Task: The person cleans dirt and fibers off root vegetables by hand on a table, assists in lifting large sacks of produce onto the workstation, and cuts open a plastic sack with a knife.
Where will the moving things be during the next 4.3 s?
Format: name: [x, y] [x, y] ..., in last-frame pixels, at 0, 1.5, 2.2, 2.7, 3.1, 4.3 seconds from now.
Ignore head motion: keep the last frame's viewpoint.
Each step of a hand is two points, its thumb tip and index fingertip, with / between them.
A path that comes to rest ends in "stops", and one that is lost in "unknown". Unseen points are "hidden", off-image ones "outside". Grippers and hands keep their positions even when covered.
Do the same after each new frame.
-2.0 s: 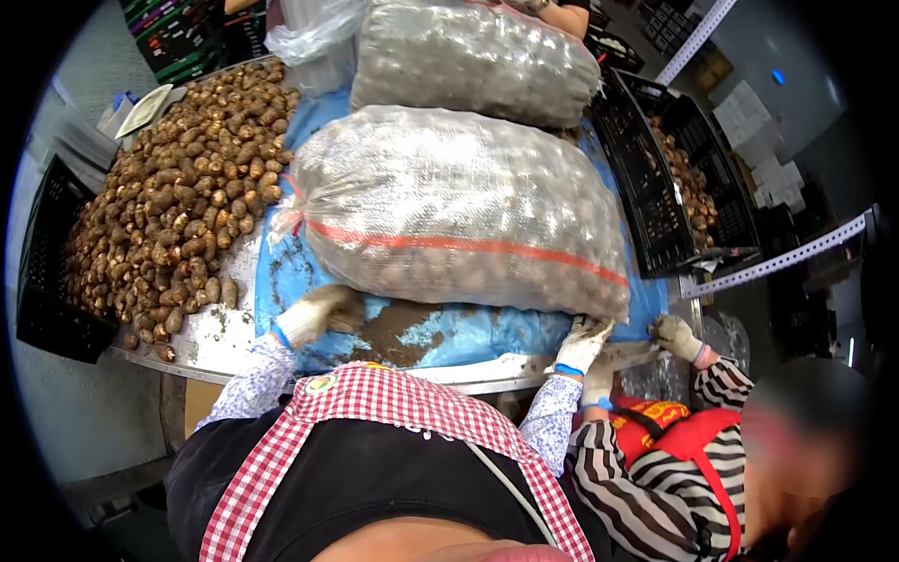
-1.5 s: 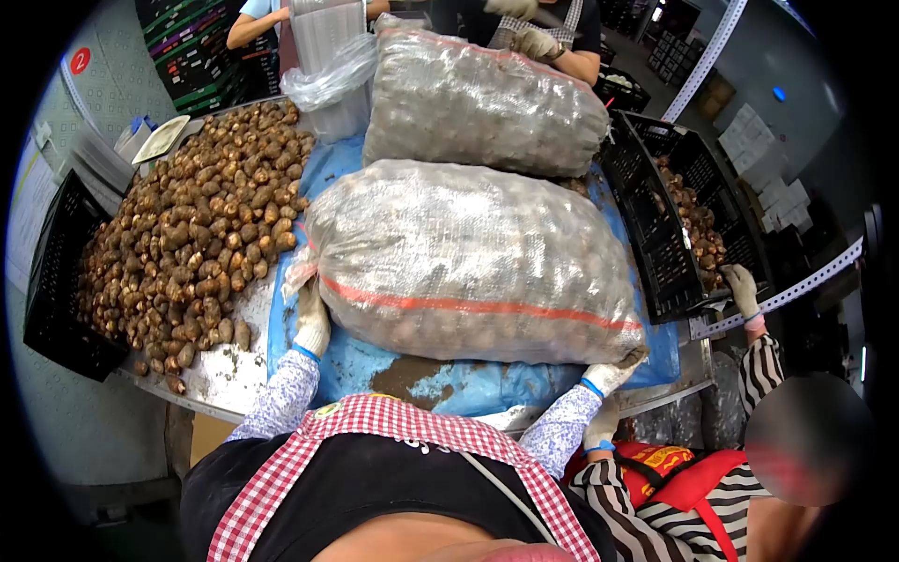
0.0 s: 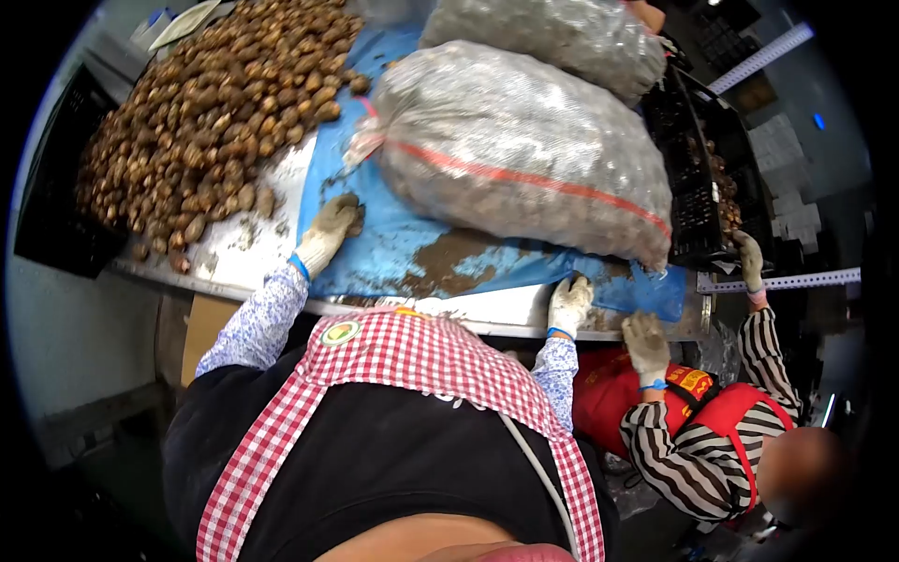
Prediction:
white woven sack with red stripe: [517, 152] [517, 152] [517, 152] [517, 152] [517, 152] [506, 136]
knife with pale yellow handle: hidden hidden hidden [410, 361] [408, 387] [305, 127]
left hand: [354, 208]/[360, 203] [338, 284]/[355, 267] [331, 276]/[349, 262] [339, 284]/[355, 275] [377, 386]/[389, 370] [290, 139]/[305, 130]
right hand: [568, 277]/[575, 278] [357, 284]/[360, 280] [349, 247]/[360, 249] [408, 399]/[401, 394] [393, 431]/[389, 420] [386, 145]/[394, 136]

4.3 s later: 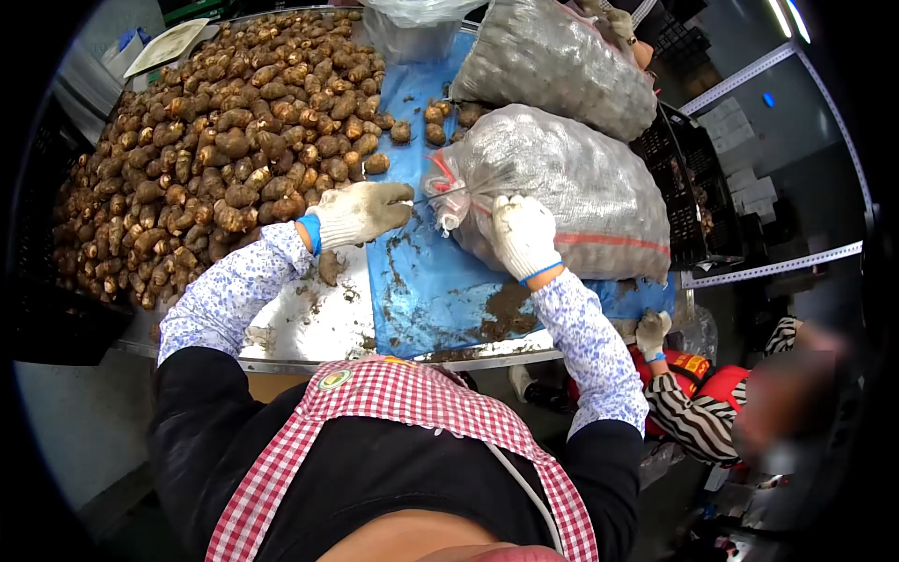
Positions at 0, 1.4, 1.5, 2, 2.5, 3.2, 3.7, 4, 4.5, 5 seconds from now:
knife with pale yellow handle: [419, 200] [476, 179] [475, 177] [467, 181] [462, 171] [460, 173] [463, 172] [437, 190] [466, 178] [467, 176]
left hand: [410, 215]/[410, 200] [453, 187]/[455, 175] [454, 182]/[458, 170] [451, 185]/[449, 173] [444, 175]/[446, 164] [441, 177]/[443, 169] [452, 172]/[454, 166] [420, 185]/[421, 187] [452, 173]/[452, 176] [455, 173]/[464, 169]
right hand: [494, 219]/[501, 210] [500, 229]/[502, 227] [501, 229]/[503, 226] [495, 189]/[503, 194] [491, 193]/[504, 200] [495, 196]/[503, 201] [496, 200]/[505, 204] [497, 199]/[506, 205] [492, 198]/[504, 209] [489, 210]/[499, 216]

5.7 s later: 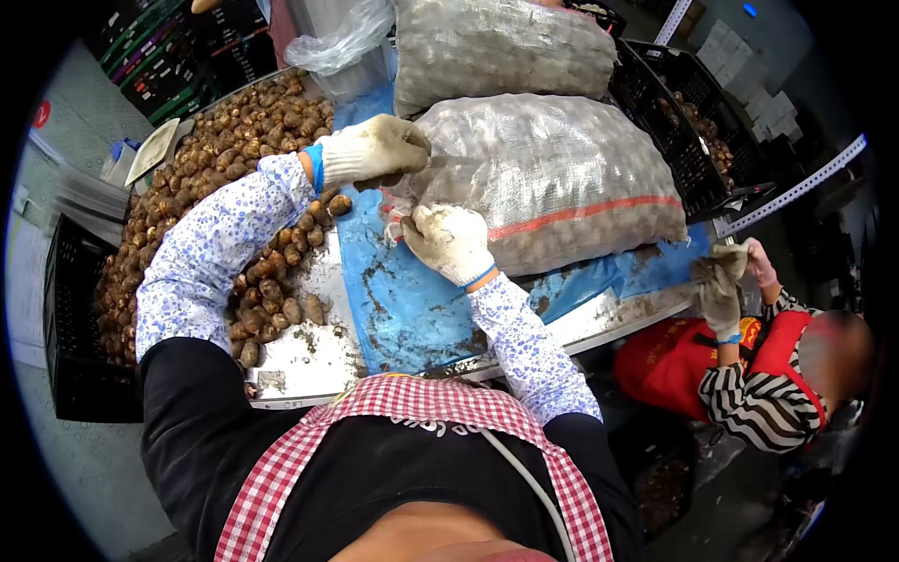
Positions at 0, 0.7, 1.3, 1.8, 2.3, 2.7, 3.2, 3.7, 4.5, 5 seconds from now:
white woven sack with red stripe: [545, 180] [577, 185] [570, 182] [582, 178] [594, 174] [583, 164] [584, 172] [592, 172] stops
knife with pale yellow handle: [433, 160] [448, 155] [418, 158] [474, 141] [494, 140] [466, 146] [432, 124] [450, 139] [491, 134] [488, 144]
left hand: [417, 161]/[416, 161] [425, 161]/[427, 158] [407, 157]/[411, 153] [469, 138]/[462, 139] [485, 138]/[480, 135] [450, 138]/[449, 136] [410, 116]/[408, 113] [439, 132]/[431, 138] [477, 129]/[471, 132] [481, 139]/[474, 139]
right hand: [405, 226]/[423, 229] [476, 201]/[493, 206] [478, 183]/[490, 188] [479, 181]/[492, 189] [489, 187]/[504, 193] [494, 192]/[507, 195] [495, 195]/[504, 196] [498, 195]/[507, 198] [519, 181]/[540, 190] [523, 172]/[531, 182]

